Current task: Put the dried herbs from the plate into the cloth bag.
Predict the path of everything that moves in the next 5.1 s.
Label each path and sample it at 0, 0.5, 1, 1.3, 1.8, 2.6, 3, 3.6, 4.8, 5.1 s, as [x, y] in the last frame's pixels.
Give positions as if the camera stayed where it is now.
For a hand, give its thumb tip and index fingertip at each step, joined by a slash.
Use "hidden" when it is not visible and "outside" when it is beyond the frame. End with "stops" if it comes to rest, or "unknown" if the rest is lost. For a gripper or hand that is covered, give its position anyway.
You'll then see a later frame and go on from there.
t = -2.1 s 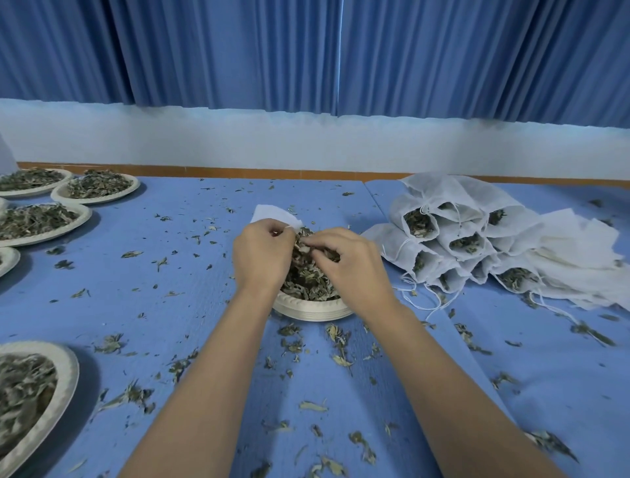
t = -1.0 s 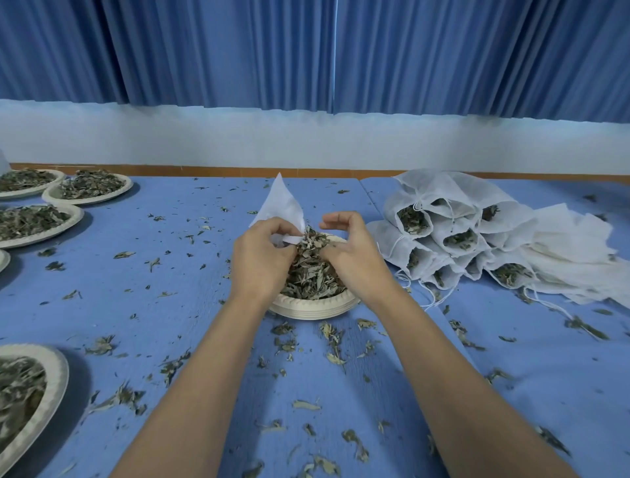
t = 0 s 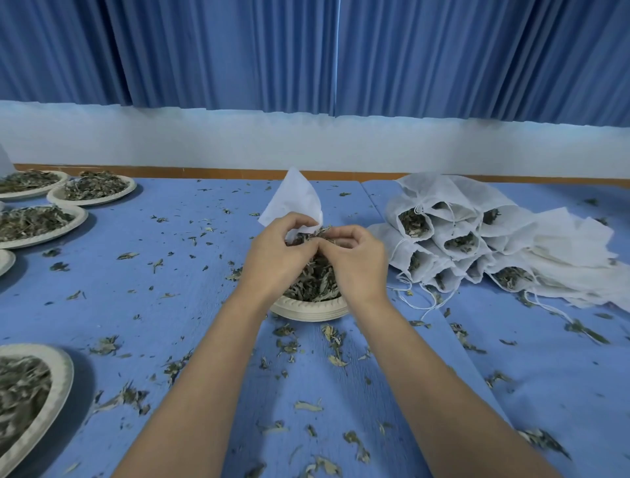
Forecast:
white cloth drawstring bag: [292, 204] [288, 204] [301, 208] [290, 203] [306, 208] [298, 212] [304, 209] [306, 211] [302, 217] [311, 215]
left hand: [317, 238]/[321, 222] [306, 239]/[304, 230] [299, 251]/[304, 232] [290, 235]/[294, 223] [298, 233]/[303, 214] [288, 230]/[289, 216] [296, 223]/[294, 221] [301, 230]/[292, 225] [280, 223]/[288, 213] [307, 220]/[304, 210]
right hand: [312, 236]/[323, 234] [331, 232]/[316, 238] [320, 234]/[316, 223] [320, 230]/[316, 227] [330, 222]/[323, 221] [321, 226]/[316, 230] [323, 223]/[316, 228] [319, 224]/[317, 230] [316, 230]/[315, 236] [330, 224]/[322, 226]

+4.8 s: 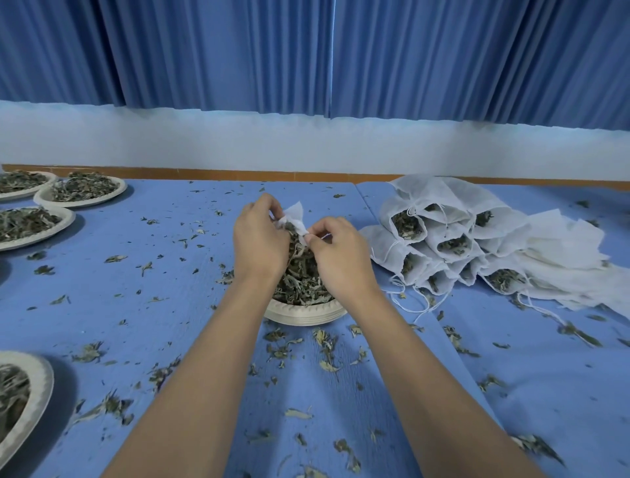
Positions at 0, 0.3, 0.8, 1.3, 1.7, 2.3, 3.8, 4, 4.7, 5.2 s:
white cloth drawstring bag: [293, 219] [303, 217] [284, 214] [281, 212] [273, 216] [269, 213] [290, 219] [284, 220] [290, 219] [294, 210]
bunch of dried herbs: [298, 252] [301, 253] [289, 251] [288, 265] [300, 252] [306, 254] [303, 240] [296, 242] [295, 255] [301, 239]
left hand: [271, 225]/[279, 215] [299, 222]/[295, 212] [268, 215]/[263, 210] [265, 215]/[260, 210] [264, 228]/[264, 222] [290, 232]/[296, 228] [305, 227]/[284, 218] [298, 228]/[277, 219] [272, 227]/[275, 219] [315, 241]/[296, 222]
right hand: [308, 232]/[306, 238] [322, 226]/[315, 228] [296, 234]/[306, 226] [292, 283]/[287, 266] [317, 242]/[317, 230] [316, 242]/[310, 235] [296, 240]/[309, 207] [305, 226]/[312, 214] [305, 240]/[298, 239] [319, 224]/[316, 225]

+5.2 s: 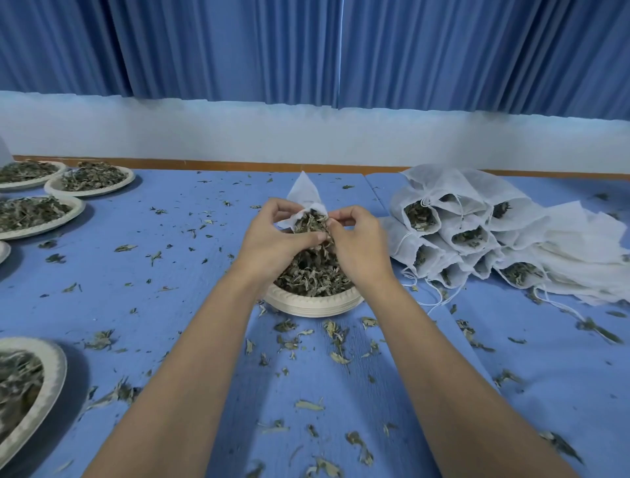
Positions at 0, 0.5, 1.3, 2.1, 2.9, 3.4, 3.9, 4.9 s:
white cloth drawstring bag: [304, 200] [301, 205] [300, 201] [308, 217] [315, 225] [309, 230] [309, 216] [300, 228]
bunch of dried herbs: [312, 229] [301, 246] [312, 229] [311, 274] stops
left hand: [325, 231]/[306, 212] [287, 218]/[283, 215] [316, 225]/[298, 222] [294, 220]/[294, 198] [314, 226]/[300, 213] [286, 231]/[288, 215] [299, 211]/[292, 199] [281, 230]/[278, 217]
right hand: [330, 215]/[327, 215] [309, 226]/[305, 228] [326, 214]/[322, 213] [333, 210]/[332, 206] [320, 225]/[330, 228] [321, 228]/[325, 225] [320, 215]/[319, 227] [323, 227]/[326, 229]

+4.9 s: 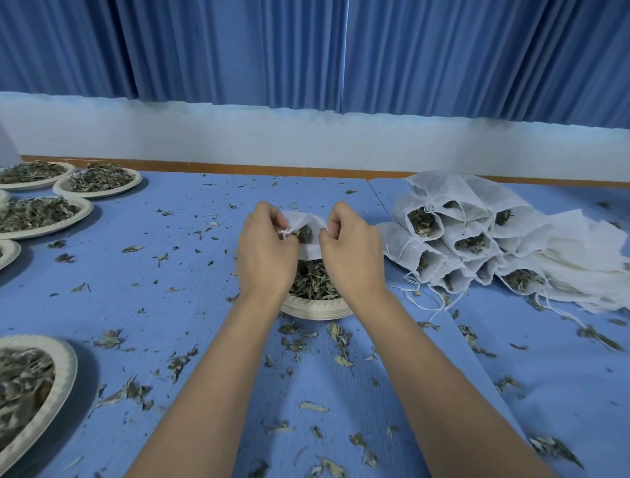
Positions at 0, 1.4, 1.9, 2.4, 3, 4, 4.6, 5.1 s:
white cloth drawstring bag: [305, 232] [303, 213] [296, 215] [293, 223] [287, 228] [297, 220] [300, 222] [305, 223]
bunch of dried herbs: [312, 280] [307, 263] [325, 252] [335, 249] [332, 242] [323, 243] [313, 244] [309, 246]
left hand: [287, 234]/[284, 221] [278, 205]/[281, 196] [300, 213]/[302, 209] [318, 233]/[324, 225] [311, 233]/[316, 235] [316, 228]/[313, 215] [318, 235]/[311, 216] [303, 231]/[309, 223]
right hand: [328, 231]/[332, 234] [330, 262]/[311, 257] [332, 244]/[322, 233] [341, 237]/[328, 228] [336, 235]/[337, 225] [322, 237]/[328, 227] [328, 230]/[327, 227] [323, 234]/[320, 234]

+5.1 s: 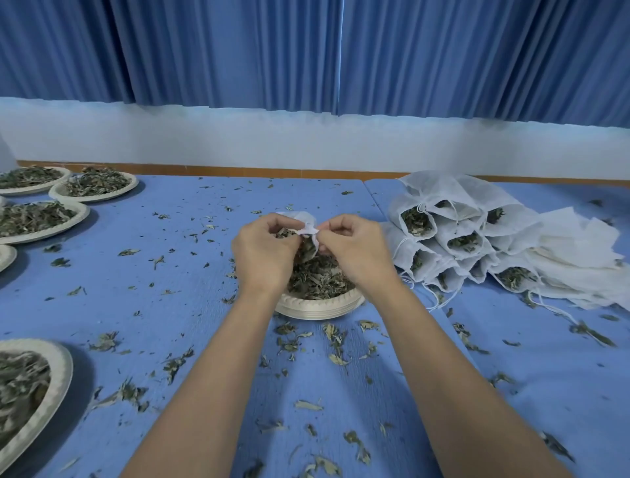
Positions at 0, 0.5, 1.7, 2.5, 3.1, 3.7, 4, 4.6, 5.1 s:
white cloth drawstring bag: [299, 224] [304, 214] [285, 218] [279, 210] [289, 219] [272, 223] [264, 228] [276, 224] [259, 228]
bunch of dried herbs: [302, 246] [304, 251] [304, 268] [292, 266] [330, 236] [329, 242] [330, 243] [340, 245] [321, 249]
left hand: [298, 232]/[303, 224] [295, 230]/[309, 217] [286, 214]/[268, 215] [276, 198]/[258, 199] [287, 220]/[273, 204] [304, 209]/[302, 209] [309, 220]/[308, 213] [349, 269]/[332, 233] [309, 240]/[306, 232]
right hand: [318, 234]/[314, 234] [321, 234]/[318, 233] [323, 286]/[325, 270] [308, 275]/[311, 285] [325, 227]/[331, 223] [318, 237]/[318, 231] [318, 237]/[311, 235] [331, 243]/[325, 246] [313, 238]/[309, 239]

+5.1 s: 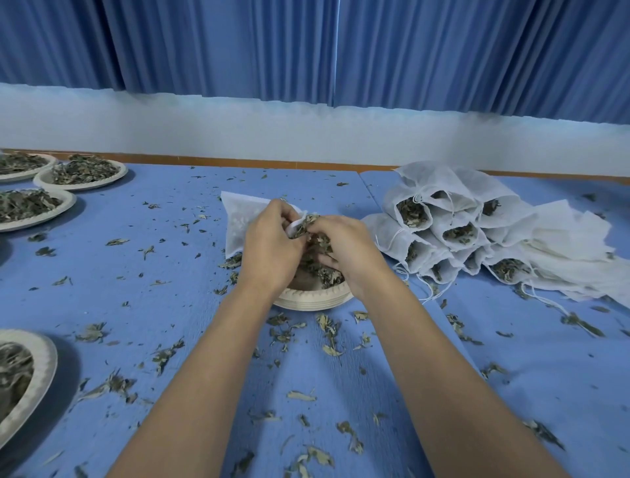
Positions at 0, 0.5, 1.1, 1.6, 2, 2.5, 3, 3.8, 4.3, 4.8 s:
white cloth drawstring bag: [252, 217] [263, 210] [286, 210] [285, 208] [287, 207] [283, 215] [292, 210] [278, 223] [291, 216] [299, 240]
bunch of dried herbs: [315, 239] [311, 234] [308, 239] [300, 236] [304, 233] [293, 235] [302, 234] [286, 241] [291, 231] hidden
left hand: [303, 230]/[300, 222] [303, 223]/[297, 218] [292, 217]/[292, 215] [302, 217]/[287, 209] [295, 210]/[283, 210] [258, 220]/[269, 224] [323, 252]/[297, 221] [264, 223]/[262, 228] [273, 222]/[279, 210] [287, 224]/[299, 216]
right hand: [307, 228]/[303, 229] [318, 224]/[314, 221] [313, 222]/[315, 224] [306, 221]/[314, 213] [316, 211]/[306, 221] [312, 223]/[306, 235] [314, 215]/[321, 225] [294, 238]/[298, 241] [312, 218]/[314, 225] [296, 225]/[294, 215]

